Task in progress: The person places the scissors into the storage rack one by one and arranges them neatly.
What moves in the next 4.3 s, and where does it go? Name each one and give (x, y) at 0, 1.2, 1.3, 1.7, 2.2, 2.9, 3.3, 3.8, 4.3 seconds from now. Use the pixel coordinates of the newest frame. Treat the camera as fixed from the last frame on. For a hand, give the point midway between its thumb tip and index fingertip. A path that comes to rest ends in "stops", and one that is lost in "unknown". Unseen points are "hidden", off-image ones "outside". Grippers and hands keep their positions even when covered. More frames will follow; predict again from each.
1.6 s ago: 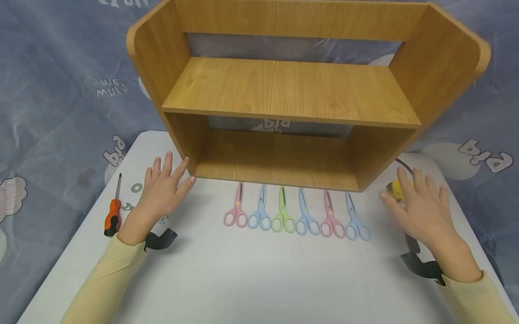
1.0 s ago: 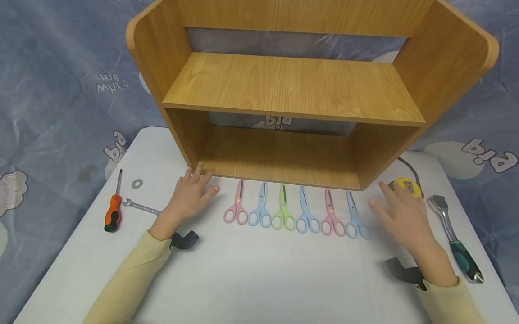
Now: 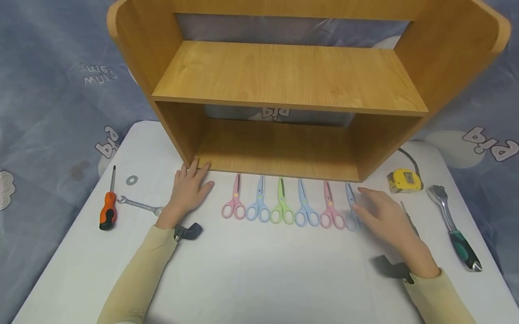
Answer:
light blue scissors: (353, 207) (354, 210) (353, 211) (353, 210) (354, 210) (358, 212) (360, 213) (354, 179) (259, 81)
left hand: (216, 172) (188, 157) (186, 152) stops
right hand: (363, 199) (361, 214) (361, 215) (360, 214) (363, 217) (367, 222) (367, 220) (363, 197) (257, 92)

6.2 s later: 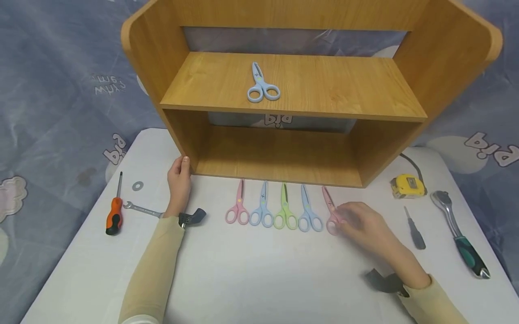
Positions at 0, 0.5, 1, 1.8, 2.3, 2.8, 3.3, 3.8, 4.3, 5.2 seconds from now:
pink scissors: (333, 213) (334, 213) (341, 218) (342, 223) (342, 225) (342, 221) (348, 174) (282, 110) (228, 81) (229, 81)
right hand: (343, 217) (340, 222) (344, 222) (346, 226) (343, 231) (345, 229) (352, 185) (282, 129) (224, 94) (239, 91)

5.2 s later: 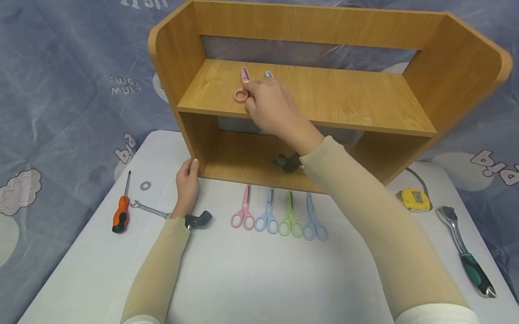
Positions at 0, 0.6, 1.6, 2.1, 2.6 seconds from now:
pink scissors: (245, 86) (243, 84) (230, 85) (246, 87) (251, 88)
right hand: (254, 97) (280, 69) (234, 107) (247, 116) (256, 114)

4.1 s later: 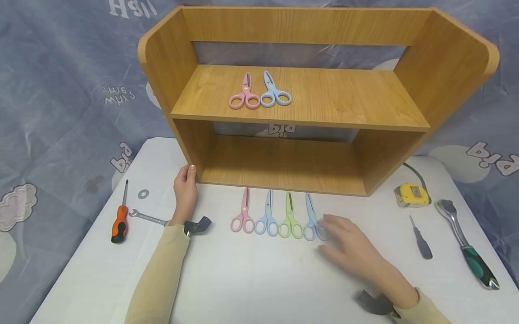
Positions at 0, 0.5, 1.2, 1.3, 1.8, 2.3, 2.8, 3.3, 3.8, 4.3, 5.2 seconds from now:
light blue scissors: (313, 221) (314, 222) (318, 228) (318, 228) (324, 230) (334, 223) (332, 98) (310, 90) (304, 92) stops
right hand: (322, 235) (325, 242) (337, 245) (339, 245) (341, 237) (343, 236) (329, 120) (311, 98) (308, 101) (326, 146) (311, 226)

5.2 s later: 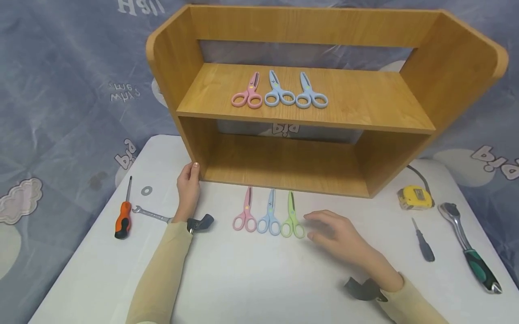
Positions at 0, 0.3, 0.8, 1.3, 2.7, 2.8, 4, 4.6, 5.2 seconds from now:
light green scissors: (292, 219) (292, 219) (293, 219) (296, 224) (299, 225) (298, 228) (296, 230) (295, 231) (313, 217)
right hand: (314, 227) (306, 239) (307, 243) (310, 244) (307, 236) (308, 240) (308, 244) (306, 243) (325, 232)

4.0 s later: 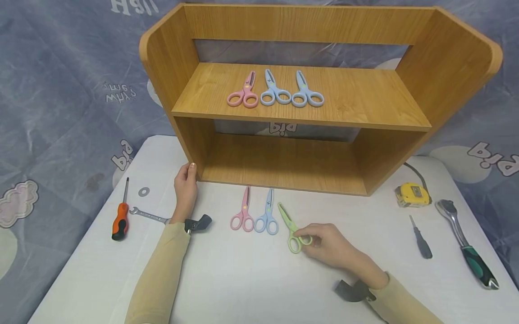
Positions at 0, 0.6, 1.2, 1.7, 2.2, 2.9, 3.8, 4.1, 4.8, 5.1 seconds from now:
light green scissors: (294, 229) (293, 230) (310, 216) (334, 112) (330, 98) (336, 91) stops
right hand: (306, 243) (304, 242) (322, 231) (341, 131) (336, 106) (343, 100) (328, 167) (287, 231) (285, 243) (279, 236)

